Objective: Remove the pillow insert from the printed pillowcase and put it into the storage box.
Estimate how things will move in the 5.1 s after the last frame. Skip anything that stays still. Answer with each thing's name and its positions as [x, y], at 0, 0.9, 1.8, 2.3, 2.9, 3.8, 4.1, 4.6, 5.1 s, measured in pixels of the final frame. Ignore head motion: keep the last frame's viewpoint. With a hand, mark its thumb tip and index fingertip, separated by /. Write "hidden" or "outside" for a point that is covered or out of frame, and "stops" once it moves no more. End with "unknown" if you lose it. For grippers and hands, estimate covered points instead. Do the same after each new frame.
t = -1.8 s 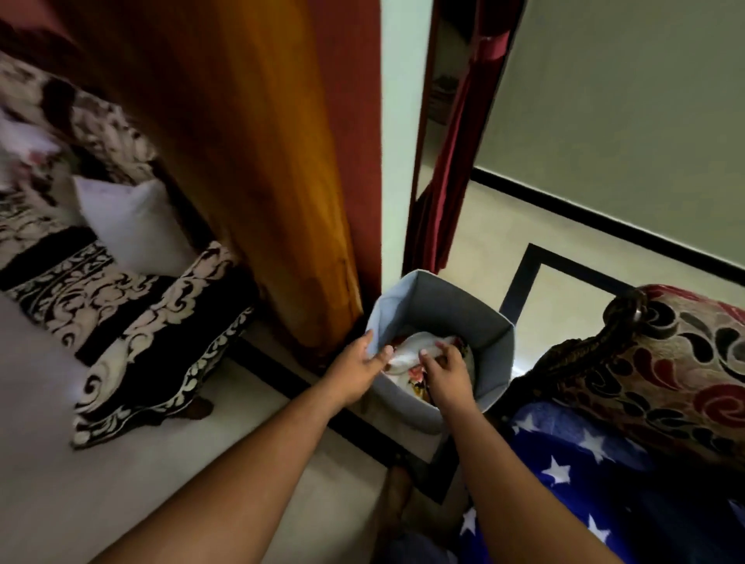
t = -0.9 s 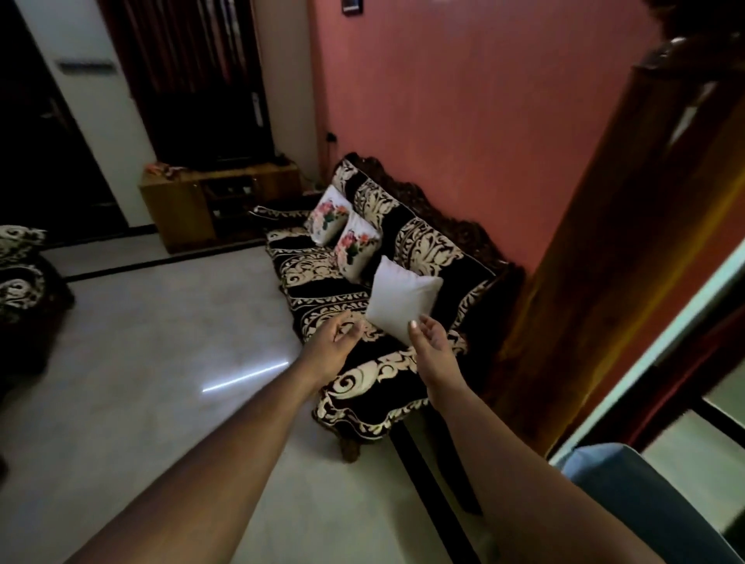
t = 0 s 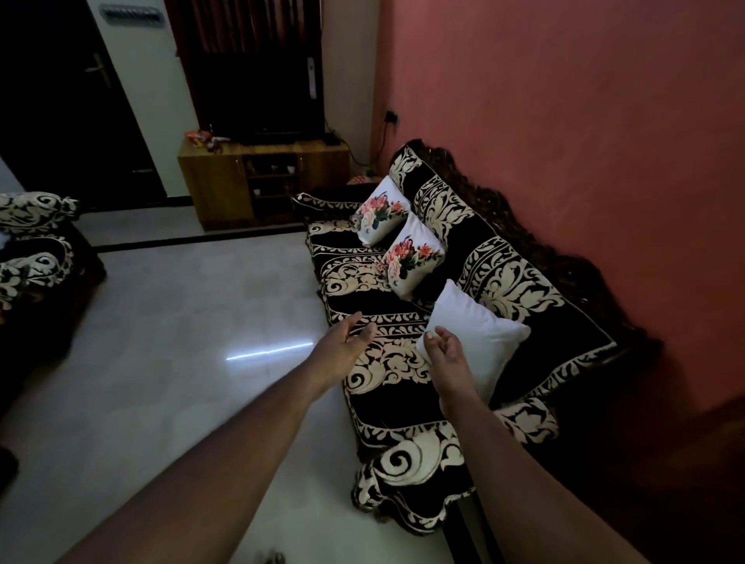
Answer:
white floral pillowcase: [411, 257] [411, 257] [411, 257] [411, 256] [396, 259] [369, 217] [372, 203] [368, 222] [379, 208]
left hand: [379, 321]/[364, 311] [328, 225]/[327, 227] [347, 188]/[346, 200] [385, 203]/[385, 206] [390, 213]/[380, 224] [357, 167]/[349, 179] [355, 157]/[345, 163] [333, 184]/[336, 186] [354, 162]/[354, 160]
right hand: [428, 333]/[436, 327] [368, 249]/[380, 255] [373, 217]/[386, 225] [411, 232]/[422, 234] [396, 237]/[403, 235] [361, 181]/[360, 186] [366, 167]/[362, 170] [367, 168]/[365, 173] [381, 159]/[377, 159]

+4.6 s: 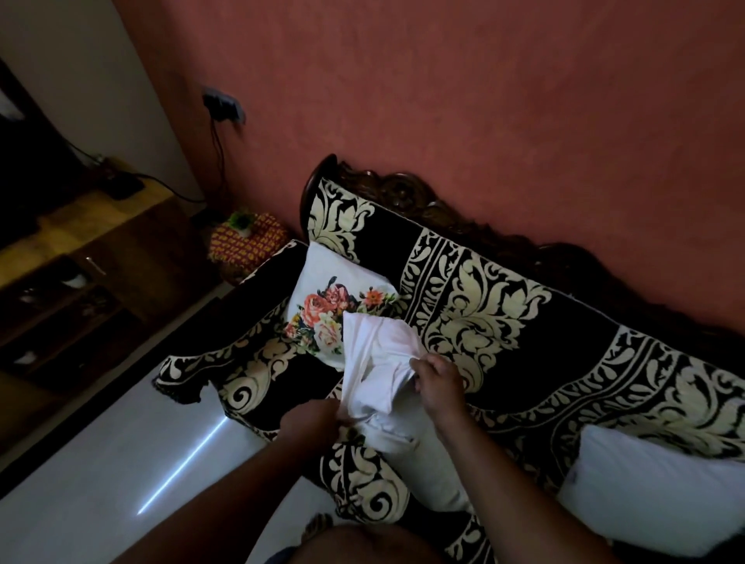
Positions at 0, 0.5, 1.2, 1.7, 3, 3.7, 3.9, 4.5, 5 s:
white floral pillowcase: [390, 390] [408, 367] [404, 372] [401, 393] [414, 395] [415, 381] [404, 366] [393, 375] [416, 372]
white pillow insert: hidden hidden hidden hidden [441, 328] [454, 289] [472, 288] [462, 295] [496, 292]
left hand: [340, 426]/[338, 415] [412, 399]/[389, 376] [400, 343]/[365, 308] [414, 351]/[398, 336] [362, 297]/[356, 312] [434, 304]/[427, 308] [445, 308]/[438, 299] [331, 311]/[328, 331] [325, 330]/[323, 340]
right hand: [410, 361]/[415, 378] [439, 331]/[437, 341] [429, 313]/[428, 328] [438, 317]/[438, 344] [497, 332]/[492, 337] [463, 305]/[468, 299] [467, 297]/[465, 300] [490, 285]/[474, 294] [543, 270]/[528, 271]

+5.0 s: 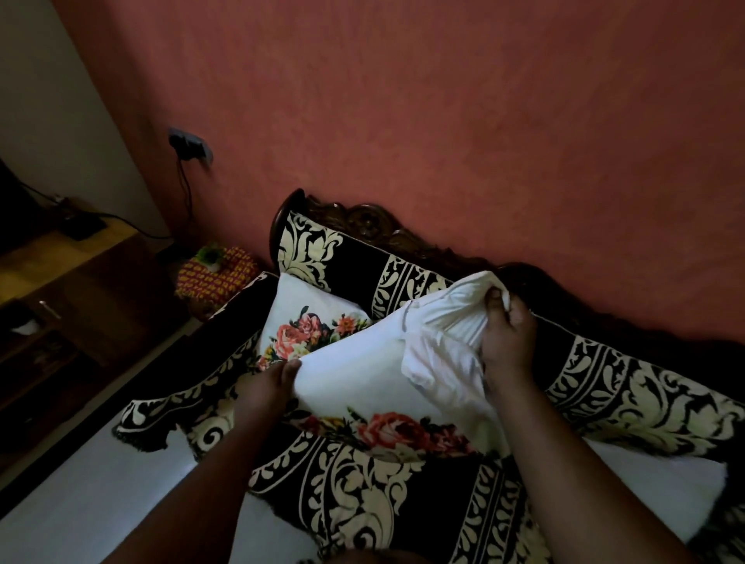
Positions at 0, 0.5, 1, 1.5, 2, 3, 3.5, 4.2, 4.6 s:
white floral pillowcase: [390, 395] [393, 414] [416, 407] [426, 401] [434, 395] [460, 399] [442, 404] [443, 400] [458, 394]
white pillow insert: [454, 312] [443, 333] [428, 333] [423, 323] [389, 324] [386, 369] [384, 366] [381, 363] [377, 361]
left hand: [296, 360]/[294, 370] [313, 343]/[303, 346] [400, 301]/[407, 289] [373, 279]/[379, 277] [384, 311]/[348, 256] [416, 298]/[409, 320] [408, 305]/[415, 319] [377, 298]/[368, 323] [375, 294]/[363, 280]
right hand: [493, 288]/[481, 290] [495, 286]/[484, 302] [473, 304]/[473, 294] [536, 358]/[527, 351] [496, 313]/[486, 327] [488, 289]/[488, 301] [455, 289]/[458, 285] [487, 304]/[479, 298] [506, 307]/[505, 309]

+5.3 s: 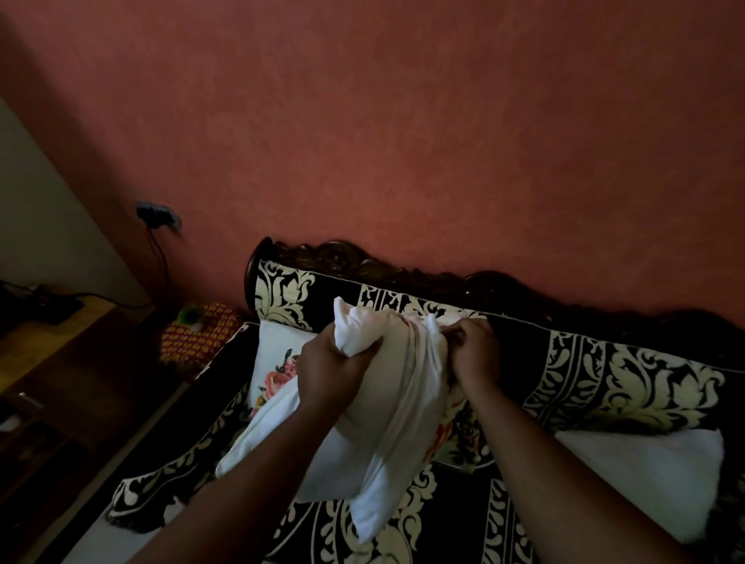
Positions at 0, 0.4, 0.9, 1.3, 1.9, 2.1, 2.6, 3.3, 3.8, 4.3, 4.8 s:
white floral pillowcase: [425, 419] [427, 411] [430, 413] [439, 411] [400, 460] [386, 448] [437, 417] [408, 368] [407, 364] [417, 362] [428, 413]
white pillow insert: [347, 407] [351, 407] [350, 407] [359, 405] [340, 396] [348, 368] [363, 371] [324, 358] [321, 357] [332, 362] [325, 388]
left hand: [375, 340]/[358, 334] [379, 344]/[361, 332] [377, 353]/[357, 341] [377, 360]/[358, 344] [384, 322]/[363, 302] [354, 353]/[313, 280] [339, 357]/[331, 351] [316, 339]/[307, 335] [310, 341]/[305, 334] [319, 355]/[313, 347] [379, 446]/[355, 354]
right hand: [449, 337]/[444, 339] [450, 325]/[452, 332] [454, 322]/[458, 330] [467, 318]/[472, 325] [362, 365]/[382, 299] [391, 336]/[401, 316] [390, 311]/[397, 297] [438, 427]/[437, 418] [434, 420]/[434, 414] [441, 430]/[438, 427] [408, 376]/[410, 372]

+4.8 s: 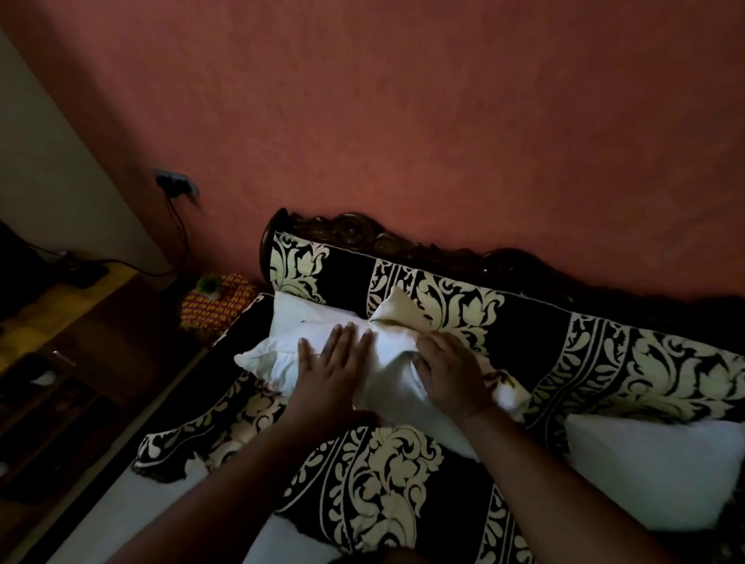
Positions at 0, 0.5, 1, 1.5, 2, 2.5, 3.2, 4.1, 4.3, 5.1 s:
white floral pillowcase: [436, 390] [443, 409] [467, 379] [512, 480] [490, 459] [550, 526] outside hidden hidden outside
white pillow insert: [338, 361] [337, 380] [334, 351] [380, 383] [416, 378] stops
left hand: [386, 419]/[364, 327] [363, 391]/[366, 364] [316, 326]/[297, 330] [403, 347]/[396, 332] [484, 449]/[511, 409] [546, 440]/[541, 424] outside unknown
right hand: [419, 351]/[421, 347] [444, 367]/[451, 365] [502, 335]/[503, 345] [510, 427]/[519, 409] [508, 429]/[513, 421] outside outside unknown

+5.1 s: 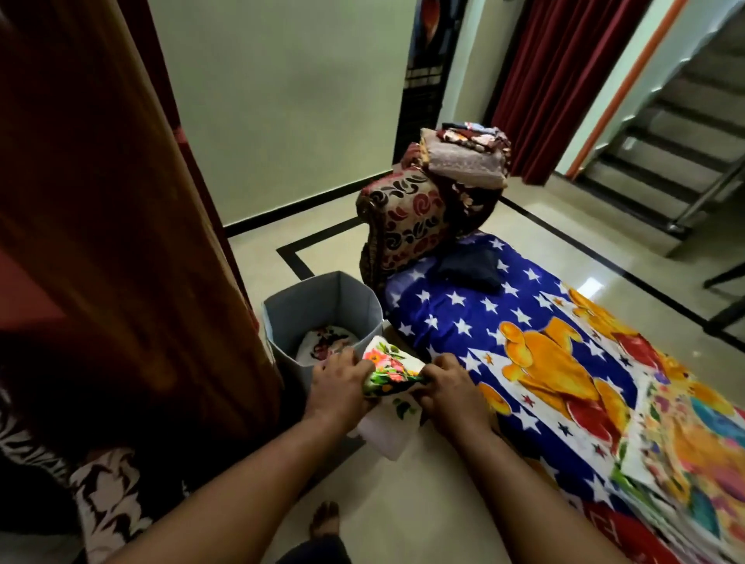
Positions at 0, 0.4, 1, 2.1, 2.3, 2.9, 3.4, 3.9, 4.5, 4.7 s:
white floral pillowcase: [390, 390] [356, 334] [339, 270] [413, 324] hidden hidden hidden hidden hidden hidden
left hand: [379, 396]/[374, 361] [345, 322]/[341, 300] [329, 275]/[317, 263] [291, 498]/[223, 546] outside unknown
right hand: [414, 391]/[417, 376] [379, 304]/[383, 303] [354, 263]/[351, 263] [271, 427]/[246, 418] outside unknown

